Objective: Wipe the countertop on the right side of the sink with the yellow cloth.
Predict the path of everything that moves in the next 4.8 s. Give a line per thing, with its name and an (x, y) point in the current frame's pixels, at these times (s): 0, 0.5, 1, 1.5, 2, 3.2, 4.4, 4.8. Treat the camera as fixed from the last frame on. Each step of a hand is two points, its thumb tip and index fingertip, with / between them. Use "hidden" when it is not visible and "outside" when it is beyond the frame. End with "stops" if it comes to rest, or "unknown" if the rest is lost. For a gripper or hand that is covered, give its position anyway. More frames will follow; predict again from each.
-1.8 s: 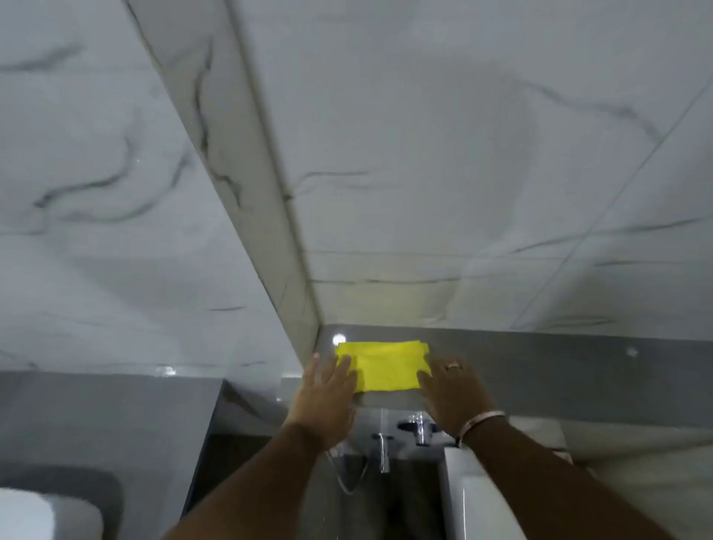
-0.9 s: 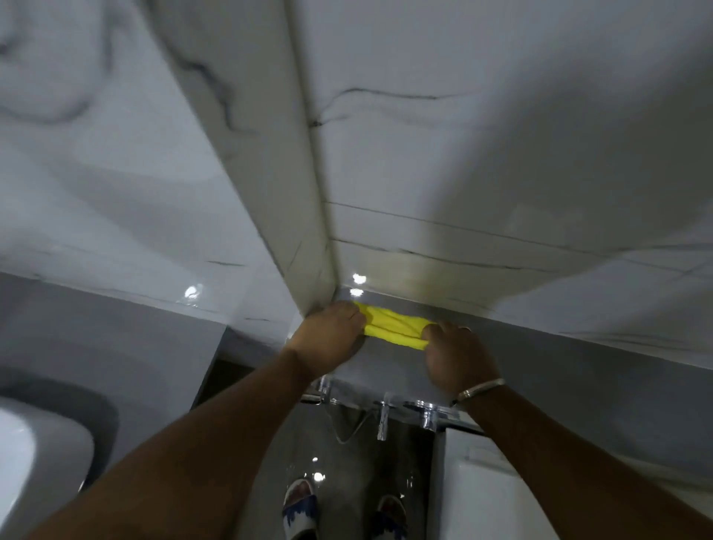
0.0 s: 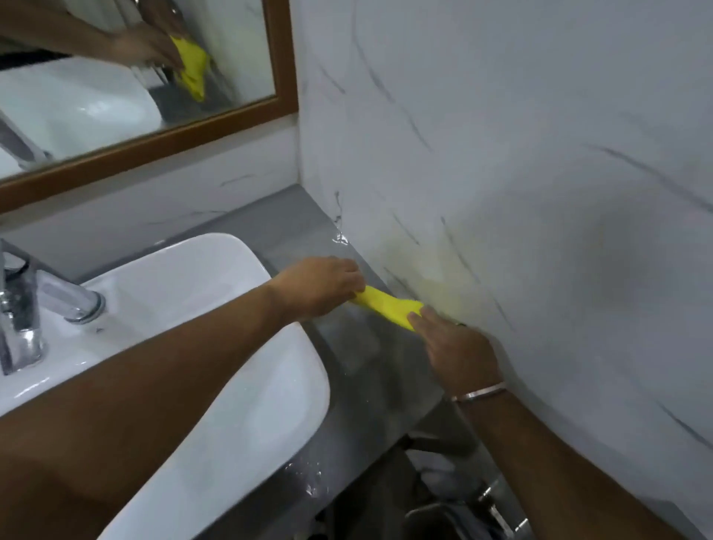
yellow cloth: (390, 307) (361, 332) (346, 264) (344, 316) (378, 328) (375, 396) (407, 379) (297, 490)
left hand: (345, 296)/(347, 295) (331, 308)/(330, 268) (316, 316)/(313, 257) (314, 315)/(310, 258) (313, 312)/(313, 261) (331, 369)/(330, 302) (182, 486)/(158, 419) outside
right hand: (432, 338)/(414, 322) (383, 353)/(374, 337) (333, 272)/(339, 249) (336, 321)/(319, 299) (366, 351)/(353, 325) (362, 430)/(345, 391) (390, 397)/(394, 365) (304, 510)/(270, 473)

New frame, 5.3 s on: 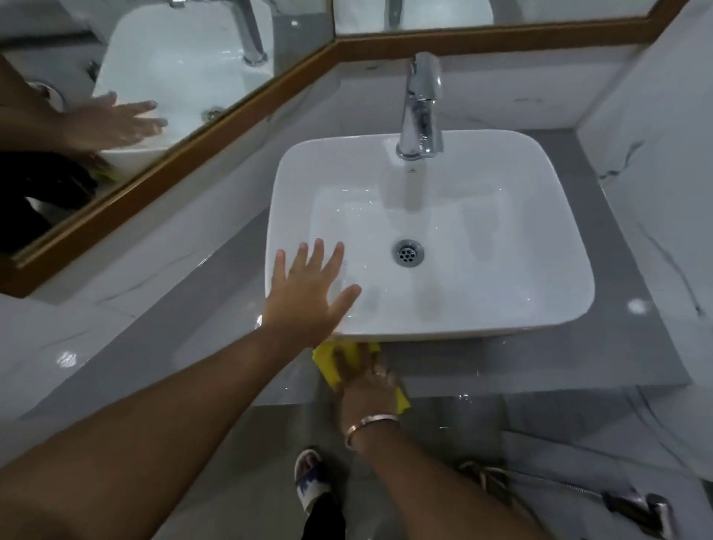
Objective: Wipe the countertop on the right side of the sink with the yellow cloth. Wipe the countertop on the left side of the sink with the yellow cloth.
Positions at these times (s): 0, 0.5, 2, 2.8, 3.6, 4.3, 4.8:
yellow cloth: (356, 370) (440, 368) (391, 374) (400, 369) (235, 377) (229, 348) (235, 309)
left hand: (355, 285)/(337, 244) (356, 288)/(339, 246) (352, 283)/(333, 245) (408, 414)/(418, 379) (271, 382)/(275, 341) (249, 356)/(229, 321) (265, 319)/(238, 290)
right hand: (347, 387)/(342, 358) (419, 378)/(421, 344) (399, 380)/(406, 372) (437, 306)/(445, 272) (443, 307)/(445, 275) (326, 308)/(329, 283) (335, 312)/(335, 291)

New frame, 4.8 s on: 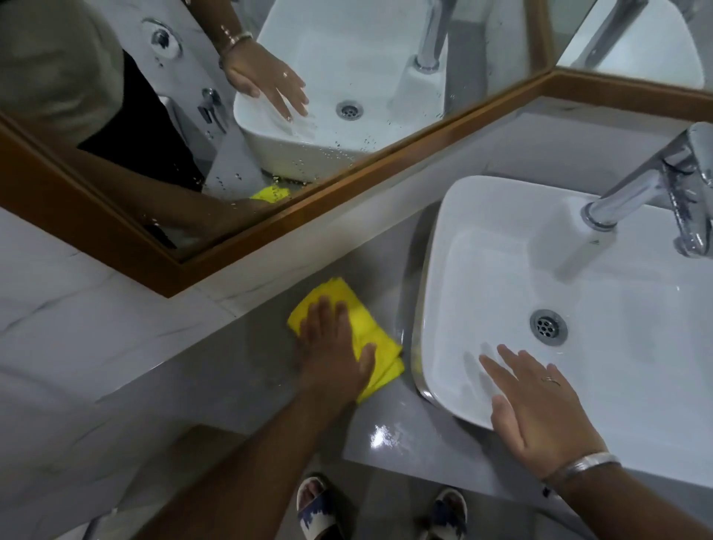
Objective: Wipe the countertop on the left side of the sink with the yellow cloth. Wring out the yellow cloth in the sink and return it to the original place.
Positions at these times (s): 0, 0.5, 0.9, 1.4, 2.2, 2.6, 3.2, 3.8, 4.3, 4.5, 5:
yellow cloth: (346, 340) (293, 379) (345, 394) (363, 440) (461, 460) (467, 470) (511, 509) (683, 386) (647, 364) (640, 371) (697, 338)
left hand: (379, 361)/(351, 318) (309, 390)/(289, 344) (364, 415)/(350, 359) (377, 472)/(371, 411) (485, 468)/(448, 413) (429, 470)/(433, 421) (458, 493)/(495, 450) (617, 354)/(612, 352) outside/(693, 386) (699, 391)/(674, 394) (682, 380)/(656, 323)
right hand: (498, 399)/(485, 363) (497, 395)/(485, 356) (498, 396)/(483, 355) (499, 399)/(485, 355) (500, 400)/(488, 352) outside/(498, 477) outside/(501, 517) (687, 426)/outside (636, 327)/(634, 323) (637, 335)/(616, 335) outside

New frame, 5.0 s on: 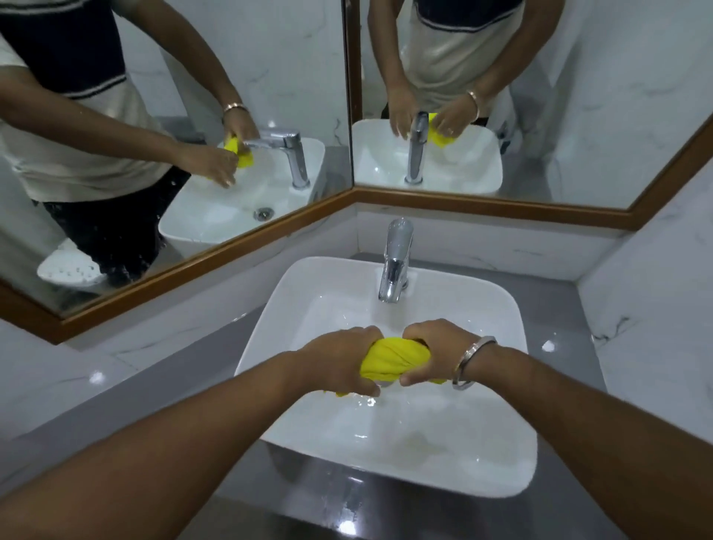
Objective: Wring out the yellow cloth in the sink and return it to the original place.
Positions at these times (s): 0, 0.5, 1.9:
yellow cloth: (393, 359) (379, 368) outside
left hand: (381, 390)/(377, 350) (347, 356)/(344, 346) outside
right hand: (399, 385)/(409, 353) (395, 354)/(405, 357) outside

